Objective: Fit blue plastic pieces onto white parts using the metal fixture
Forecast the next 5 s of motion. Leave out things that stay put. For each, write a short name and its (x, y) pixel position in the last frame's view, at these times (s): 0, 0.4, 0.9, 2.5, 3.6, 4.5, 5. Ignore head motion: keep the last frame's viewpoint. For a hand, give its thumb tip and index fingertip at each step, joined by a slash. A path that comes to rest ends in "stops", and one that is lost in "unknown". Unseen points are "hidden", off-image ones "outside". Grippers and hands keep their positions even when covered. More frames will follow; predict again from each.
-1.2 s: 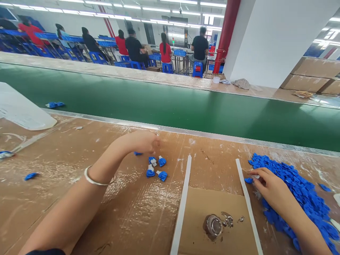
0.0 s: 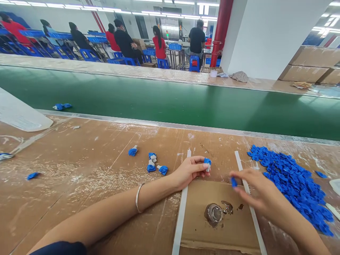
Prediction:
blue bud with white base: (207, 164) (206, 165) (218, 186) hidden (140, 147) stops
blue bud with white base: (152, 157) (152, 157) (152, 157) (152, 157) (181, 156) (195, 165) (203, 174)
blue plastic petal: (234, 182) (215, 216) (229, 183) hidden hidden hidden hidden
blue plastic petal: hidden hidden hidden hidden hidden (218, 214) (226, 205)
left hand: (212, 165)/(208, 165) (213, 167)/(210, 166) (223, 194)/(224, 187) (146, 154)/(143, 155) (179, 158)/(183, 158) (202, 172)/(199, 166) (207, 182)/(212, 166)
right hand: (238, 184)/(231, 176) (224, 217)/(210, 209) (231, 191)/(233, 177) (248, 158)/(242, 157) (247, 160)/(240, 159) (230, 216)/(216, 205) (230, 210)/(228, 189)

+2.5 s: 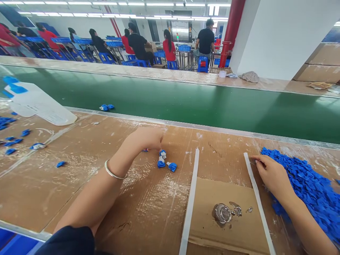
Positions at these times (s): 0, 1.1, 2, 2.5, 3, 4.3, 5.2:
blue bud with white base: (163, 154) (189, 153) (204, 163) (213, 171) (228, 194) hidden hidden
blue plastic petal: hidden hidden (228, 213) (236, 205) (238, 193) hidden hidden
left hand: (157, 150)/(154, 151) (187, 156)/(192, 156) (211, 171)/(208, 165) (216, 180)/(221, 166) (233, 209)/(233, 174) (153, 145)/(156, 146) (161, 114)/(159, 110)
right hand: (259, 161)/(251, 159) (257, 163)/(250, 161) (239, 216)/(225, 204) (240, 210)/(239, 189) (242, 201)/(243, 182) (267, 164)/(265, 164) unknown

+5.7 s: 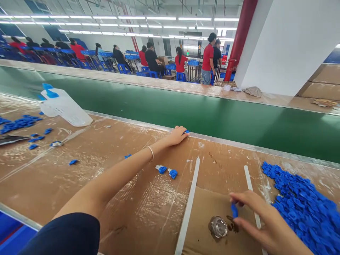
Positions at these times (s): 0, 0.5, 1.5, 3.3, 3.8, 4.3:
blue bud with white base: (186, 132) (211, 161) (233, 199) hidden hidden (155, 152)
blue plastic petal: (234, 210) (223, 227) (240, 200) hidden hidden hidden
left hand: (188, 135)/(185, 135) (216, 165)/(214, 166) (240, 211)/(228, 192) (169, 153)/(172, 152) (184, 156)/(182, 155) (190, 155)/(190, 157)
right hand: (240, 211)/(231, 195) (227, 230)/(217, 217) (243, 208)/(243, 197) unknown

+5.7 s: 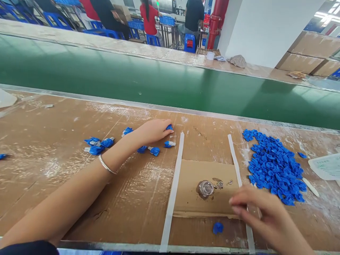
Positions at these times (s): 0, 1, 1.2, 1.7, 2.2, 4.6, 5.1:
blue bud with white base: (142, 149) (142, 149) (142, 149) (142, 149) (142, 149) hidden (183, 138)
blue bud with white base: (169, 127) (182, 129) (195, 149) (199, 154) (211, 180) hidden (113, 138)
blue plastic petal: (218, 227) (226, 202) (225, 203) (207, 191) (219, 181) hidden hidden
blue plastic petal: hidden hidden hidden hidden hidden (246, 175) (214, 193)
left hand: (171, 131)/(169, 130) (188, 134)/(187, 133) (200, 143)/(200, 145) (204, 156)/(204, 152) (214, 185)/(213, 166) unknown
right hand: (235, 203)/(230, 204) (235, 218)/(223, 206) (232, 216)/(224, 207) (213, 194)/(211, 185) (226, 186)/(230, 171) (253, 178)/(252, 176) (223, 200)/(212, 190)

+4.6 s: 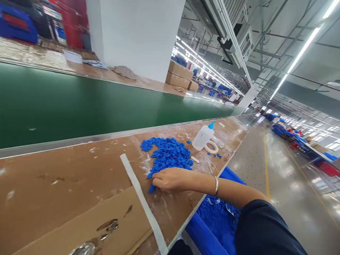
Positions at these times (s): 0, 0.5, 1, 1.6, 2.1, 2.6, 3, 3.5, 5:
blue plastic petal: (152, 188) outside outside (40, 253) hidden hidden hidden hidden hidden
blue plastic petal: hidden hidden hidden hidden (101, 227) (147, 198) (148, 199) (149, 200) outside
right hand: (160, 186)/(158, 185) outside outside outside outside (151, 197)/(151, 191) (152, 199)/(150, 195) (155, 202)/(153, 199) outside

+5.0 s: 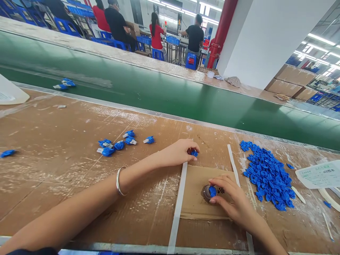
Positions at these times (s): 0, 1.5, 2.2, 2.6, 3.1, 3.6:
blue bud with white base: (164, 155) (164, 155) (165, 155) (169, 156) (195, 161) (205, 178)
blue bud with white base: (194, 153) (214, 175) hidden hidden (145, 149) (145, 149)
blue plastic petal: hidden hidden hidden hidden (232, 188) (224, 186)
left hand: (196, 159)/(198, 156) (209, 179)/(214, 174) (162, 153)/(164, 153) (165, 157)/(169, 157) (196, 168)/(200, 162) (208, 182)/(212, 166)
right hand: (214, 196)/(209, 183) (227, 192)/(221, 178) (249, 179)/(246, 178) (251, 185)/(248, 182) (235, 189)/(233, 180) (228, 191)/(226, 177)

